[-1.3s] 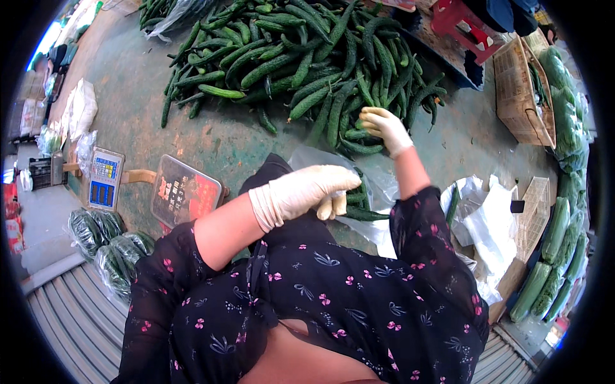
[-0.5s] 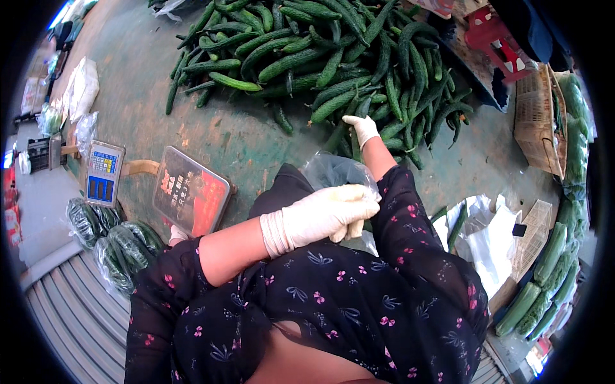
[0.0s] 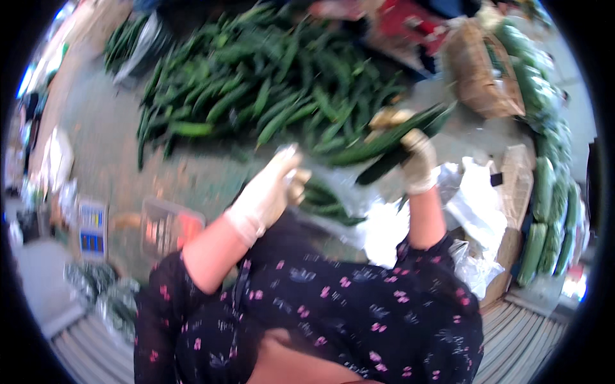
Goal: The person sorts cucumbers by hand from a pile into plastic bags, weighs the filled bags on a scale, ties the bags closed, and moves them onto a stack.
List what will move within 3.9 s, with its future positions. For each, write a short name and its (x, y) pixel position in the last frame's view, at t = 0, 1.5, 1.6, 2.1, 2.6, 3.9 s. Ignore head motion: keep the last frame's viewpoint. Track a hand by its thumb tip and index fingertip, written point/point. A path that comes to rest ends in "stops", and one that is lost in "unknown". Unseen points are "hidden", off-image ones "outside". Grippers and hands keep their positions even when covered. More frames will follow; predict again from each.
clear plastic bag of cucumbers: (329, 200) (326, 197) (321, 191) (306, 169) (326, 191) (334, 206)
pair of green cucumbers: hidden (332, 101) (329, 101) (323, 97) (348, 121) hidden
left hand: (295, 154)/(298, 157) (305, 168)/(313, 165) (301, 169)/(312, 165) (293, 161)/(310, 157) (295, 157)/(305, 155) (302, 166)/(312, 170)
right hand: (411, 139)/(394, 123) (344, 125)/(346, 123) (333, 122)/(347, 111) (317, 98)/(326, 102) (366, 136)/(362, 138) (367, 167)/(359, 169)

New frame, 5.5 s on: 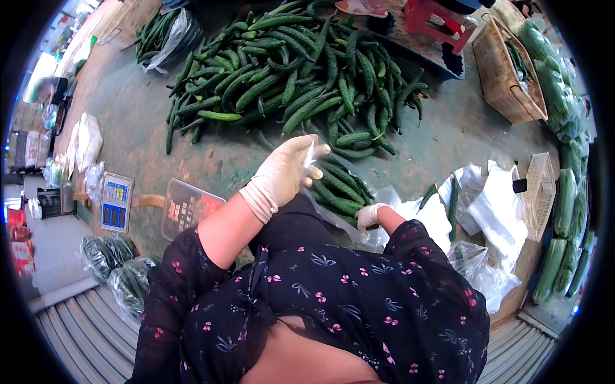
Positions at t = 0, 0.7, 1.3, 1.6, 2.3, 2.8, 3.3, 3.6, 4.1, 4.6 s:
clear plastic bag of cucumbers: (338, 192) (327, 170) (330, 169) (339, 183) (339, 192) (334, 172) (339, 176) (345, 194) (345, 195) (341, 187)
handful of green cucumbers: (307, 108) (304, 114) (312, 89) (408, 75) (335, 184) hidden hidden hidden hidden hidden
long green cucumber: hidden hidden hidden hidden (352, 99) (349, 89) (368, 102) (375, 181) (331, 198) hidden
left hand: (306, 137)/(318, 140) (321, 147)/(328, 148) (317, 144)/(324, 146) (311, 136)/(319, 138) (306, 140)/(318, 143) (320, 149)/(325, 147) (319, 138)/(327, 140) (313, 130)/(322, 134) (298, 142)/(313, 146) (320, 155)/(324, 159)
right hand: (364, 233)/(362, 227) (320, 104)/(310, 89) (319, 99)/(318, 72) (392, 101)/(382, 68) (349, 197)/(349, 184) (334, 106)/(360, 101) (380, 135)/(386, 123) (415, 218)/(397, 190) (348, 223)/(340, 219) (356, 135)/(357, 144)

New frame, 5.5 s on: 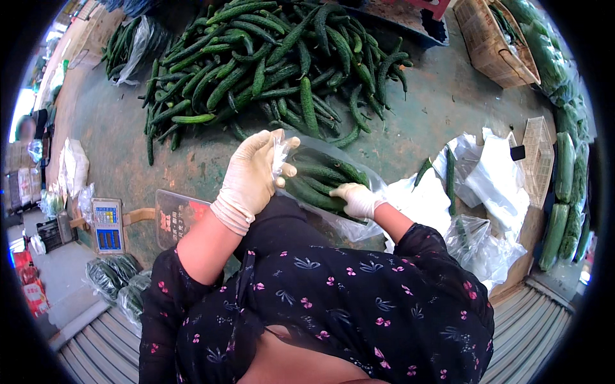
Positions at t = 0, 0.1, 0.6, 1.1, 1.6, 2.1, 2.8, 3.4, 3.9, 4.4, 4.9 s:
clear plastic bag of cucumbers: (327, 180) (321, 184) (315, 170) (319, 186) (325, 193) (311, 176) (283, 165) (316, 187) (325, 198) (319, 202) (327, 186)
curved green cucumber: (357, 108) (357, 108) (357, 108) (368, 129) (342, 165) hidden hidden hidden hidden hidden hidden
pair of green cucumbers: (308, 106) (308, 106) (308, 106) (308, 106) (308, 106) (313, 103) (269, 136) (348, 69) (333, 163) (318, 185) hidden
left hand: (263, 132)/(287, 134) (261, 138)/(286, 139) (276, 141)/(300, 141) (269, 134)/(289, 134) (288, 152)/(303, 151) (299, 171)/(309, 162) (288, 166)/(300, 161) (280, 141)/(294, 141) (275, 124)/(287, 127) (273, 139)/(287, 139) (280, 143)/(293, 148)
right hand: (346, 205)/(332, 195) (337, 197)/(326, 189) (330, 143)/(338, 140) (381, 149)/(383, 140) (357, 187)/(362, 165) (312, 129)/(324, 125) (284, 146)/(287, 132) (363, 102)/(370, 80) (355, 206)/(353, 168) (346, 186)/(333, 175) (351, 223)/(347, 221)

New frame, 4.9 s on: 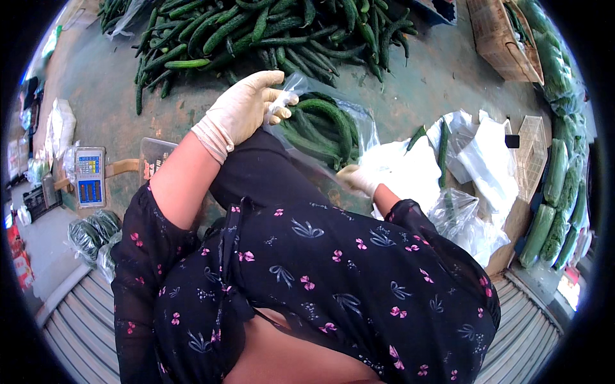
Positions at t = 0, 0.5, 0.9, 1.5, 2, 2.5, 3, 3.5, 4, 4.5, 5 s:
clear plastic bag of cucumbers: (320, 132) (326, 135) (336, 124) (267, 104) (110, 168) (128, 187) (122, 200) (116, 206) (113, 214) (110, 207) (110, 210)
pair of thick green cucumbers: hidden hidden hidden hidden hidden hidden hidden (155, 152) (136, 173) (157, 178) hidden
left hand: (279, 73)/(291, 83) (302, 96)/(295, 121) (308, 85)/(307, 96) (146, 70)/(171, 82) (45, 210)/(64, 189) (89, 225)/(96, 206) (102, 230)/(102, 210) (102, 236)/(106, 206) (100, 253)/(101, 214) stops
right hand: (340, 179)/(336, 176) (375, 167)/(391, 138) (395, 141)/(394, 132) outside (118, 11)/(115, 21) (129, 97)/(130, 96) (140, 172)/(139, 165) (162, 147)/(163, 133) (152, 160)/(138, 155) (170, 180)/(166, 184) (161, 152)/(159, 153)

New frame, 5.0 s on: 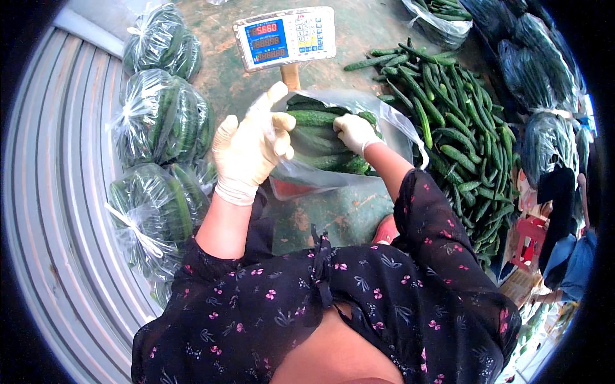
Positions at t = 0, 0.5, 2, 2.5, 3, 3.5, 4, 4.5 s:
clear plastic bag of cucumbers: (329, 137) (335, 145) (369, 156) (363, 162) (353, 161) (336, 156) (335, 154) (342, 151)
dark green cucumber: hidden hidden hidden (355, 171) (384, 179) (354, 176) (319, 213) (304, 147)
left hand: (225, 115)/(284, 88) (263, 122)/(291, 108) (271, 136)/(301, 111) (263, 129)/(298, 100) (253, 137)/(305, 110) (253, 139)/(308, 108) (234, 127)/(299, 101) (233, 129)/(297, 106)
right hand: (341, 132)/(338, 128) (397, 125)/(414, 87) (373, 178)/(373, 173) (372, 180)/(374, 181) (413, 177)/(416, 172) (328, 144)/(330, 126) (341, 186)/(345, 187) (296, 157)/(315, 151)

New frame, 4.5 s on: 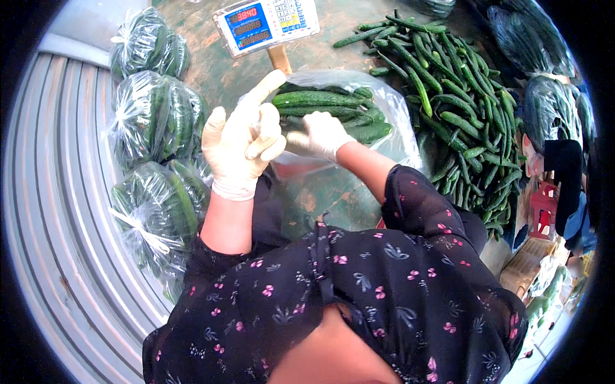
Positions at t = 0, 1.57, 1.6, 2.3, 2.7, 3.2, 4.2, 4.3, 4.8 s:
clear plastic bag of cucumbers: (334, 117) (351, 122) (351, 121) (340, 122) (332, 118) (315, 119) (323, 116) (326, 116) (313, 118)
left hand: (218, 107)/(284, 80) (275, 109)/(302, 88) (276, 109)/(301, 89) (273, 119)/(303, 108) (253, 72)/(286, 58) (369, 143)/(365, 136) (298, 125)/(287, 130) (297, 118)/(286, 127) (321, 97)/(334, 96)
right hand: (293, 136)/(312, 128) (444, 107)/(436, 96) (448, 106)/(443, 95) (390, 136)/(418, 93) (397, 73)/(392, 45) (385, 116)/(360, 92) (382, 133)/(391, 130) (379, 139)/(391, 139) (398, 84)/(375, 90)

